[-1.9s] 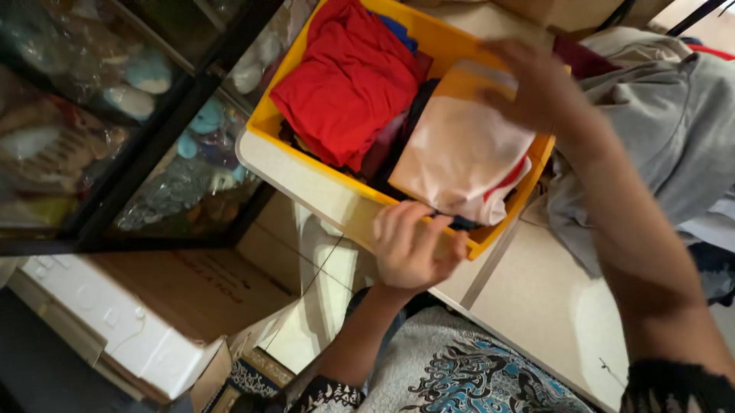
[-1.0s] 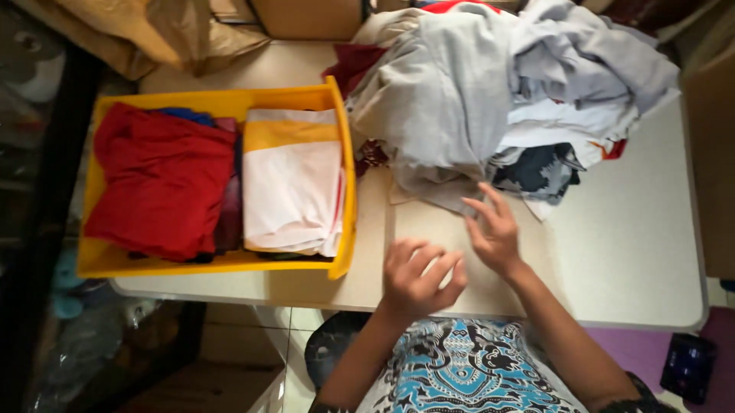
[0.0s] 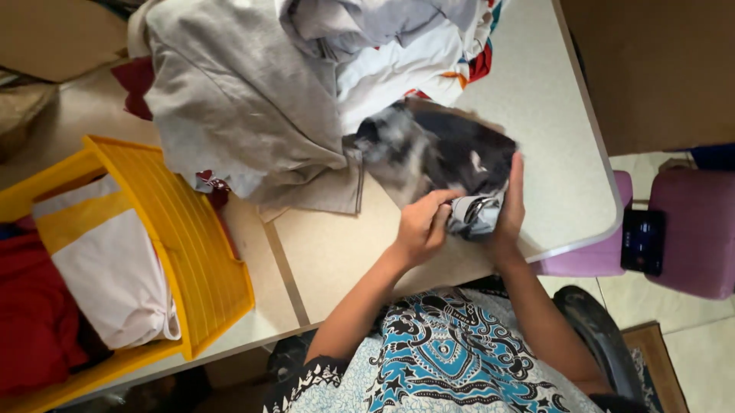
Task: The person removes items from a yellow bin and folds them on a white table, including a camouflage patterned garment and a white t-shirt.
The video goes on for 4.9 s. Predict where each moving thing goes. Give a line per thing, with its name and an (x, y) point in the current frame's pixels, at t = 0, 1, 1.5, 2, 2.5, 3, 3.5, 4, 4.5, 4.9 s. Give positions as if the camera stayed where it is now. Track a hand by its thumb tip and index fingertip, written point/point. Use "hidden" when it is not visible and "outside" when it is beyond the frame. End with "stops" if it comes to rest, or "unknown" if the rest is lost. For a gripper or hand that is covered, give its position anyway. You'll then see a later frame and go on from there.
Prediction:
black and grey camouflage shirt: (442, 161) (480, 169) (416, 173) (417, 181) (426, 208) (393, 218) (386, 224) (416, 201) (405, 234) (405, 221)
left hand: (447, 204)/(457, 195) (278, 173)/(278, 160) (428, 233)/(426, 194) (404, 205)/(408, 191) (397, 195)/(378, 168) (373, 199)/(378, 195) (355, 187)/(346, 170) (437, 239)/(435, 218) (499, 286)/(512, 260) (502, 303)/(508, 268)
right hand: (478, 189)/(508, 156) (652, 173)/(670, 162) (451, 234)/(449, 218) (479, 199)/(471, 181) (528, 167)/(522, 170) (443, 256)/(437, 197) (460, 227)/(455, 210) (507, 204)/(510, 185) (470, 222)/(471, 206) (481, 217)/(481, 201)

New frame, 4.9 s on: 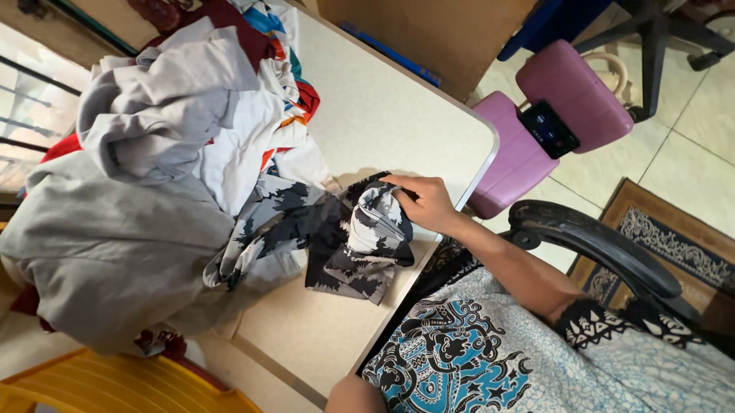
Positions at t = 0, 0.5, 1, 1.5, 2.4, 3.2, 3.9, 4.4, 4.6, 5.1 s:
black and grey camouflage shirt: (327, 232) (321, 230) (334, 212) (348, 192) (357, 167) (328, 204) (367, 206) (339, 233) (327, 237) (303, 241)
left hand: (430, 245)/(414, 215) (407, 240)/(379, 205) (374, 235)/(311, 197) (266, 206)/(253, 210) (313, 182)/(310, 161) (246, 239)/(256, 237) (482, 336)/(476, 306) (354, 274)/(340, 267) (316, 286)/(303, 283) (163, 302)/(137, 310)
right hand: (394, 189)/(384, 177) (390, 186)/(379, 174) (393, 177)/(388, 177) (443, 115)/(479, 119) (429, 115)/(442, 114) (425, 110)/(394, 102) (396, 142)/(389, 128) (397, 253)/(347, 214) (399, 217)/(351, 186) (423, 154)/(406, 141)

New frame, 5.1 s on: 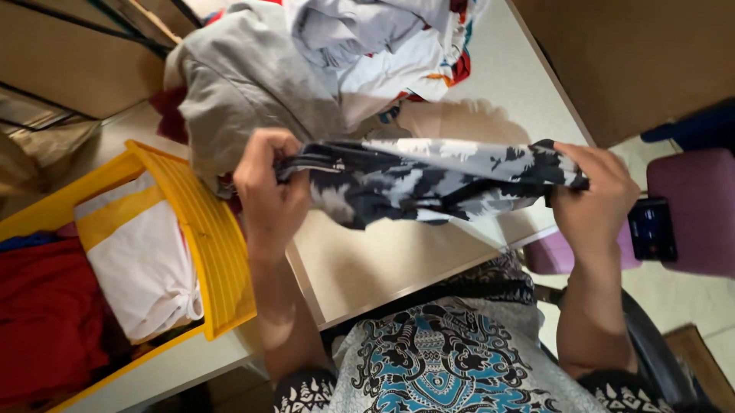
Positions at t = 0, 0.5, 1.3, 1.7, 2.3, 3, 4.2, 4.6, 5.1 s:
black and grey camouflage shirt: (425, 181) (479, 166) (474, 150) (451, 166) (433, 174) (400, 192) (414, 205) (428, 195) (428, 180)
left hand: (302, 157)/(290, 149) (420, 78)/(436, 56) (357, 210)/(353, 192) (256, 189)/(254, 183) (326, 226)/(314, 199) (253, 229)/(235, 217) (283, 240)/(282, 231) (320, 272)/(313, 250) (198, 298)/(189, 288)
right hand: (565, 174)/(560, 153) (585, 195)/(599, 186) (541, 170)/(563, 157) (624, 139)/(611, 133) (551, 168)/(615, 138) (528, 121)/(511, 116) (438, 187)/(418, 155) (500, 137)/(478, 118) (616, 51)/(600, 55)

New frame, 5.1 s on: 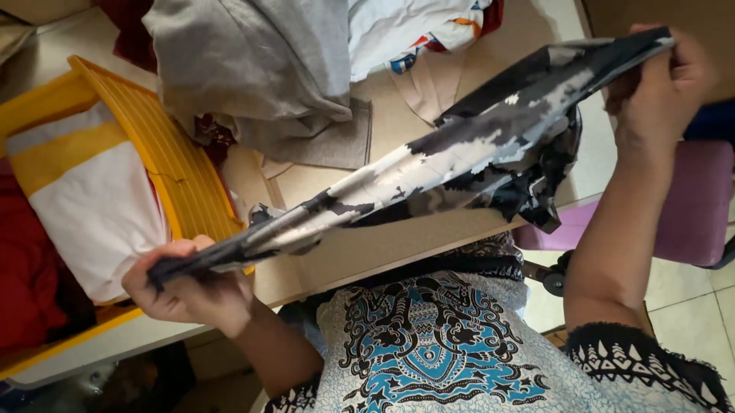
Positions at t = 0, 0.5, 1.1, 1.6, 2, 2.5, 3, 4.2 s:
black and grey camouflage shirt: (442, 161) (436, 176) (435, 180) (445, 155) (422, 125) (421, 115) (416, 133) (406, 142)
left hand: (167, 274)/(155, 261) (265, 213)/(268, 210) (233, 221)/(236, 208) (255, 170)/(250, 148) (210, 100)/(218, 93) (312, 195)/(277, 173) (318, 224)/(271, 231) (294, 226)/(286, 224)
right hand: (657, 37)/(639, 39) (578, 125)/(574, 143) (549, 108)/(544, 97) (656, 35)/(636, 23) outside (620, 132)/(669, 103) (535, 193)/(558, 182) (524, 166)/(580, 132)

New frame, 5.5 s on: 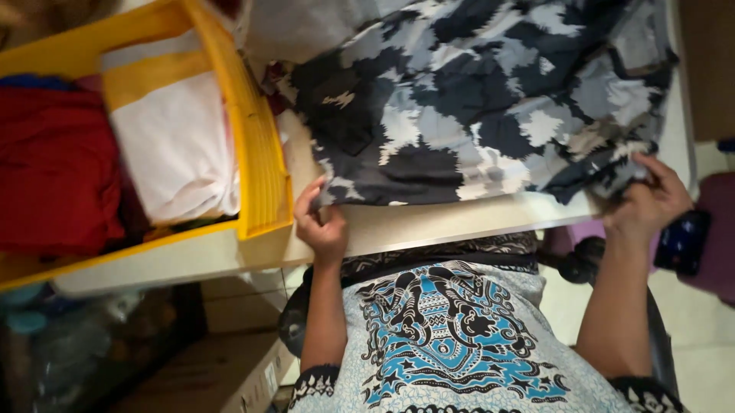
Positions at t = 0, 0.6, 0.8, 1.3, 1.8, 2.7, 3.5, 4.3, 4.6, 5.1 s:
black and grey camouflage shirt: (477, 120) (492, 122) (490, 117) (492, 132) (483, 139) (502, 130) (479, 133) (460, 133) (458, 137) (478, 137)
left hand: (333, 197)/(314, 188) (318, 205)/(318, 190) (301, 198)/(296, 191) (297, 191)/(284, 186) (491, 209)/(504, 202) (557, 195)/(555, 170) (557, 183)/(567, 159) (344, 208)/(328, 199) (337, 205)/(328, 204) (376, 220)/(364, 206)
right hand: (635, 186)/(639, 155) (678, 170)/(694, 155) (725, 165)/(714, 146) (707, 180)/(711, 167) (621, 180)/(626, 167) (633, 181)/(639, 175) (599, 160)/(614, 142) (587, 155)/(591, 138) (586, 154)/(595, 136) (597, 158)/(601, 143)

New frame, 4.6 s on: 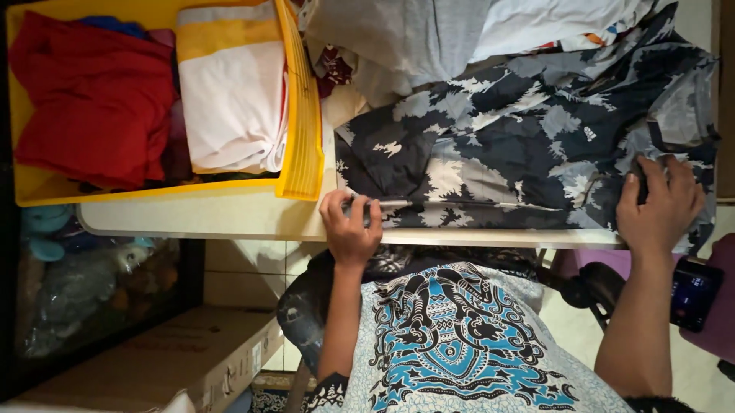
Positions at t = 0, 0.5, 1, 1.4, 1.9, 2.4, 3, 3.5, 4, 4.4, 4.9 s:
black and grey camouflage shirt: (517, 149) (528, 150) (541, 151) (545, 151) (551, 121) (551, 110) (545, 117) (556, 117) (527, 137) (546, 118) (545, 109)
left hand: (374, 202)/(364, 200) (415, 222)/(406, 206) (413, 182)/(412, 172) (382, 136)/(380, 129) (364, 75)/(364, 69) (402, 82)/(383, 59) (362, 75)/(364, 56) (365, 42)/(363, 29) (353, 57)/(347, 48) (352, 38)/(346, 31) (396, 58)/(388, 43)
right hand: (632, 181)/(645, 163) (639, 186)/(646, 171) (664, 165)/(681, 154) (652, 94)/(644, 73) outside (707, 1)/outside outside outside (702, 37)/(712, 32) outside outside

